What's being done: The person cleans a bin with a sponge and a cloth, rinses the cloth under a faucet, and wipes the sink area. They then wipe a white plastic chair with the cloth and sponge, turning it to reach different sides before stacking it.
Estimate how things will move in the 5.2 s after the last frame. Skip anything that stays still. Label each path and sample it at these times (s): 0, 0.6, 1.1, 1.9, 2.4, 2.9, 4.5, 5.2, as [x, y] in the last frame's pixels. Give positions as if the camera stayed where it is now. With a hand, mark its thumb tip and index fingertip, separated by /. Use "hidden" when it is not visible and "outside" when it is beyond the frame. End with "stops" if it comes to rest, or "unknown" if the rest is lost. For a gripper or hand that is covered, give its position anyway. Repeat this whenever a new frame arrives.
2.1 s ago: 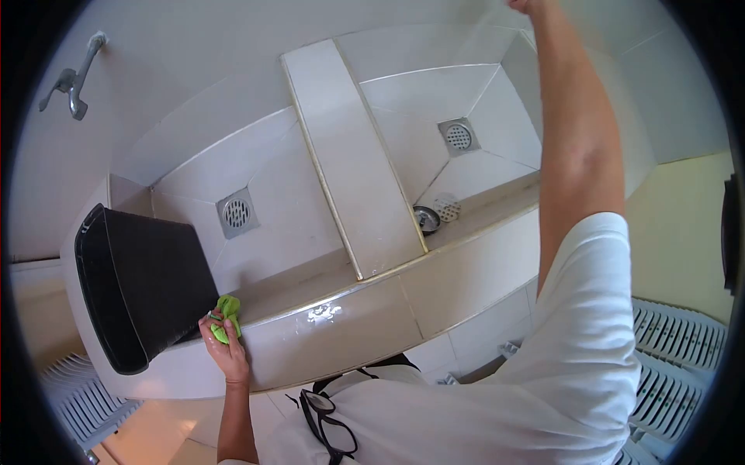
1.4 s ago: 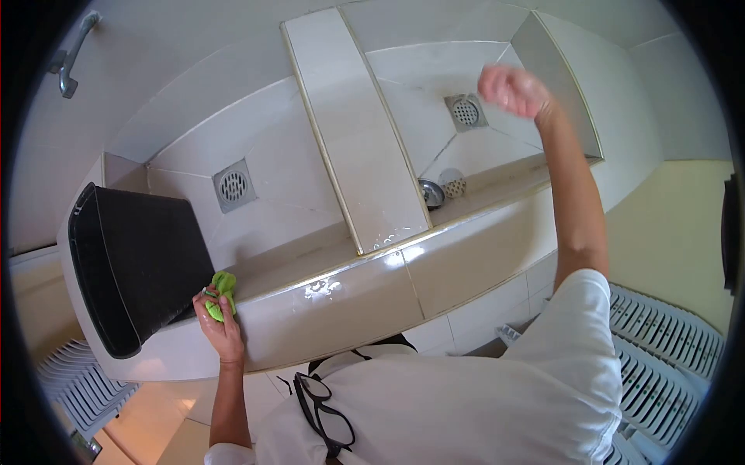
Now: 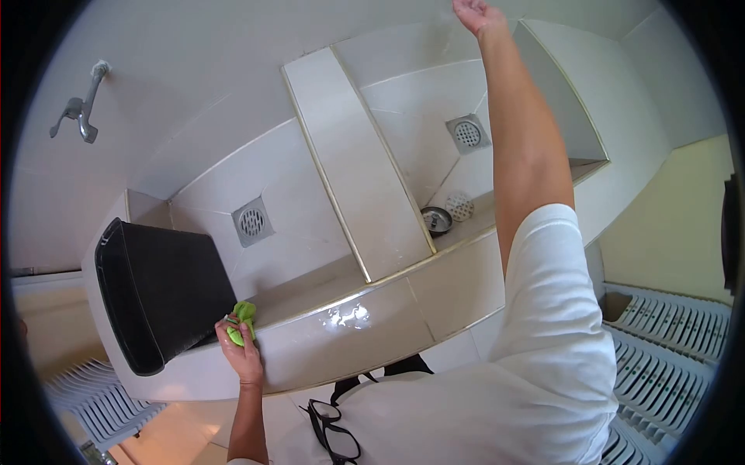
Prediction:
right hand: [475, 5]/outside [422, 160]/[418, 166] [482, 142]/[481, 139] [492, 12]/[482, 4] [572, 79]/[562, 79] [523, 25]/[512, 23] outside [470, 140]/[456, 110]

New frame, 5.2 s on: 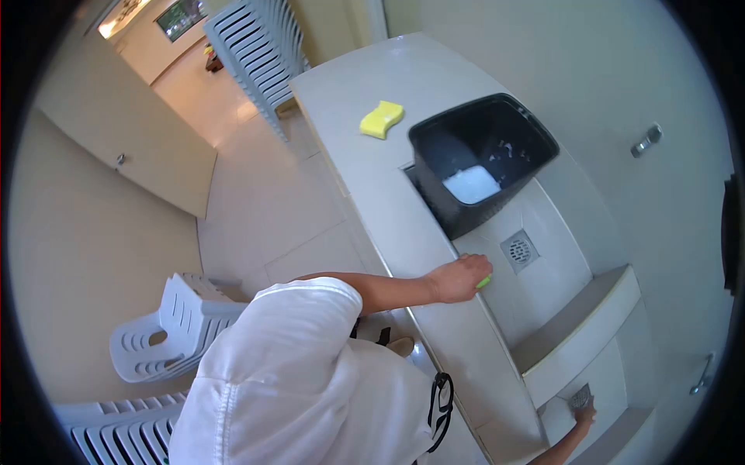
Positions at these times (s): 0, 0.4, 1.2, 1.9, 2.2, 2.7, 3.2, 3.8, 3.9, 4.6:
green cleaning cloth: [483, 280] [481, 263] [191, 232] [186, 200] [174, 198] [143, 251] [128, 300] [118, 336] [117, 341] [133, 370]
left hand: [477, 283]/[484, 273] [482, 271]/[482, 256] [171, 242]/[176, 231] [166, 209]/[163, 200] [162, 207]/[156, 197] [133, 269]/[129, 268] [119, 304]/[121, 310] [104, 349]/[102, 352] [105, 357]/[100, 361] [131, 364]/[126, 373]
right hand: [581, 405]/[598, 390] [558, 350]/[575, 326] [182, 222]/[182, 210] [173, 188]/[173, 187] [159, 180]/[159, 183] [112, 248]/[114, 249] [100, 299]/[103, 301] [94, 309]/[96, 310] [96, 317]/[96, 317] [125, 367]/[119, 375]

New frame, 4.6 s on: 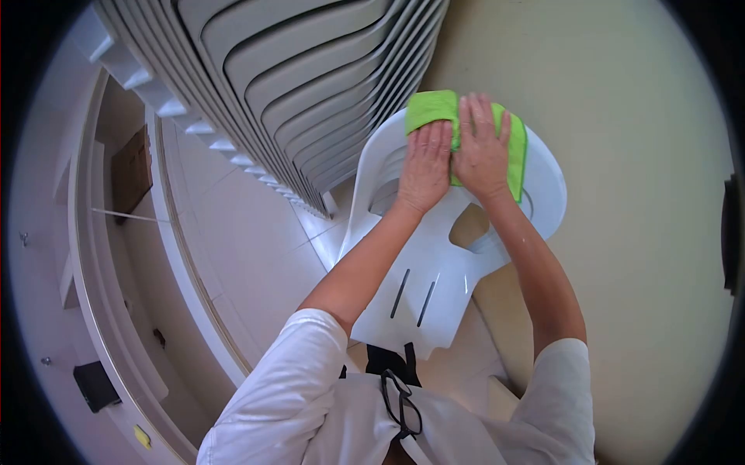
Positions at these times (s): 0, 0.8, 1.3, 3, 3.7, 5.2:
green cleaning cloth: [463, 137] [383, 164] [532, 183] [399, 283] stops
yellow and green sponge: [142, 436] [142, 436] [142, 436] hidden [422, 234] [449, 103]
left hand: [449, 155]/[447, 122] [401, 200]/[379, 172] [539, 205]/[552, 189] unknown
right hand: [460, 136]/[466, 100] [387, 179]/[385, 162] [548, 199]/[563, 188] unknown

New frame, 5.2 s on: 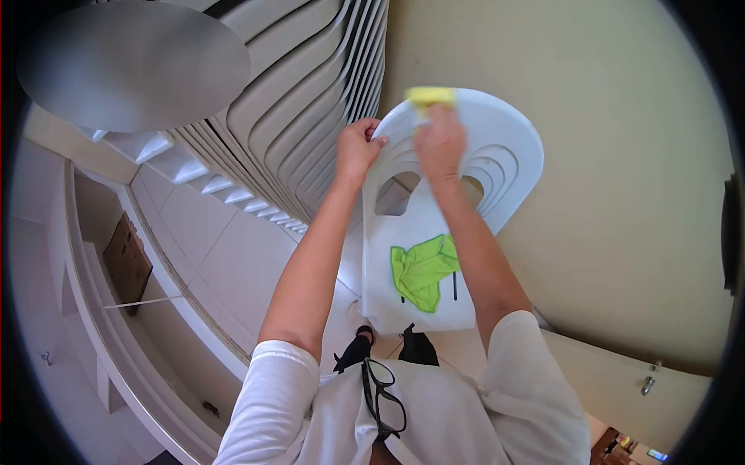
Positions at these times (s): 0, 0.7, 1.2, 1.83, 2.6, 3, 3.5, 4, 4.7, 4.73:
yellow and green sponge: [430, 100] [441, 113] [434, 98] [544, 161] [546, 139] [543, 129] [524, 107] [540, 141] [447, 117] [431, 130]
left hand: [385, 135]/[384, 126] [384, 138]/[383, 128] [361, 151]/[363, 130] [336, 168]/[349, 165] [317, 227]/[322, 225] [313, 241]/[318, 237] [304, 255]/[310, 252] [308, 257]/[313, 254] [308, 268]/[314, 263] [317, 265]/[323, 258]
right hand: [422, 125]/[426, 113] [421, 131]/[425, 120] [416, 129]/[419, 101] [530, 158]/[552, 150] [524, 136]/[535, 116] [530, 141]/[541, 119] [526, 135]/[531, 114] [528, 143]/[537, 124] [438, 123]/[445, 104] [423, 136]/[427, 117]

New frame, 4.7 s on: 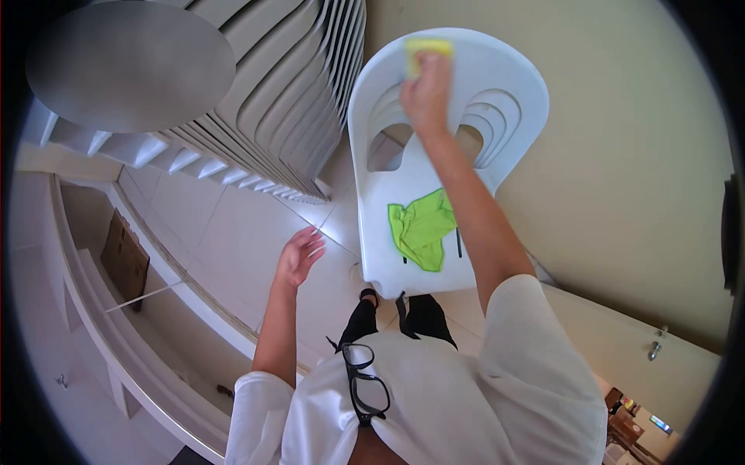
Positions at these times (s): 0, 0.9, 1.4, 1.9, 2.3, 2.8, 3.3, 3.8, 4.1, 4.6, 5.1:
green cleaning cloth: [420, 228] [368, 194] [365, 93] [514, 84] [515, 80] [366, 149] [411, 103] [427, 143] [421, 181] [444, 215] [487, 216]
yellow and green sponge: [428, 55] [350, 215] [337, 155] [438, 38] [445, 48] [385, 151] [385, 164] [318, 215] [210, 340] [198, 464] [223, 464]
left hand: [309, 232]/[315, 224] [329, 242]/[330, 227] [324, 180]/[302, 169] [464, 40]/[468, 29] [457, 40]/[455, 29] [357, 159]/[338, 156] [361, 174]/[341, 172] [324, 219]/[308, 217] [243, 322]/[230, 325] outside [210, 447]/[202, 451]
right hand: [415, 80]/[419, 58] [346, 200]/[363, 177] [336, 112]/[342, 78] [496, 68]/[533, 56] [463, 57]/[476, 39] [356, 167]/[343, 161] [404, 109]/[396, 94] [441, 153]/[437, 144] [434, 214]/[433, 200] [448, 235]/[450, 229] [501, 203]/[499, 209]

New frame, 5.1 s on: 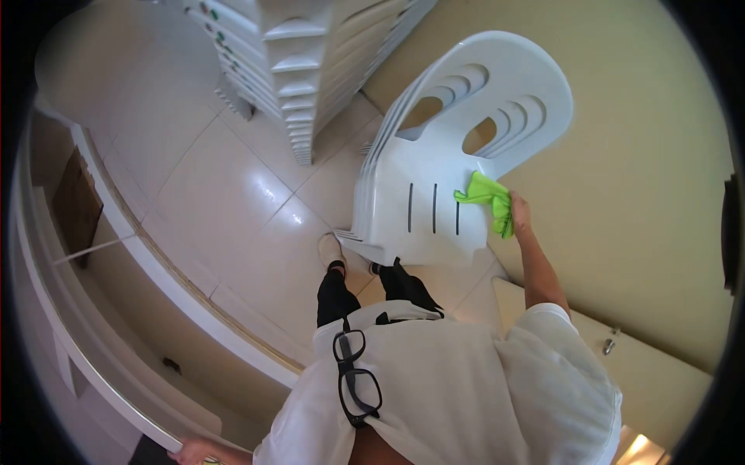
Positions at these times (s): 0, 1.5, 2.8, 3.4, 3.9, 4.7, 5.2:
green cleaning cloth: [489, 200] [408, 154] [548, 99] [485, 230] [466, 151] [407, 157] [391, 239]
yellow and green sponge: [211, 462] [227, 454] stops
left hand: [176, 436]/[167, 442] [423, 170]/[421, 154] [548, 117]/[558, 102] [485, 247]/[484, 229] [459, 172]/[457, 152] [406, 186]/[400, 161] [397, 274]/[383, 252]
right hand: [508, 190]/[502, 195] [426, 159]/[433, 143] [560, 117]/[564, 111] [493, 236]/[498, 224] [465, 159]/[471, 146] [400, 170]/[405, 152] [394, 264]/[385, 249]

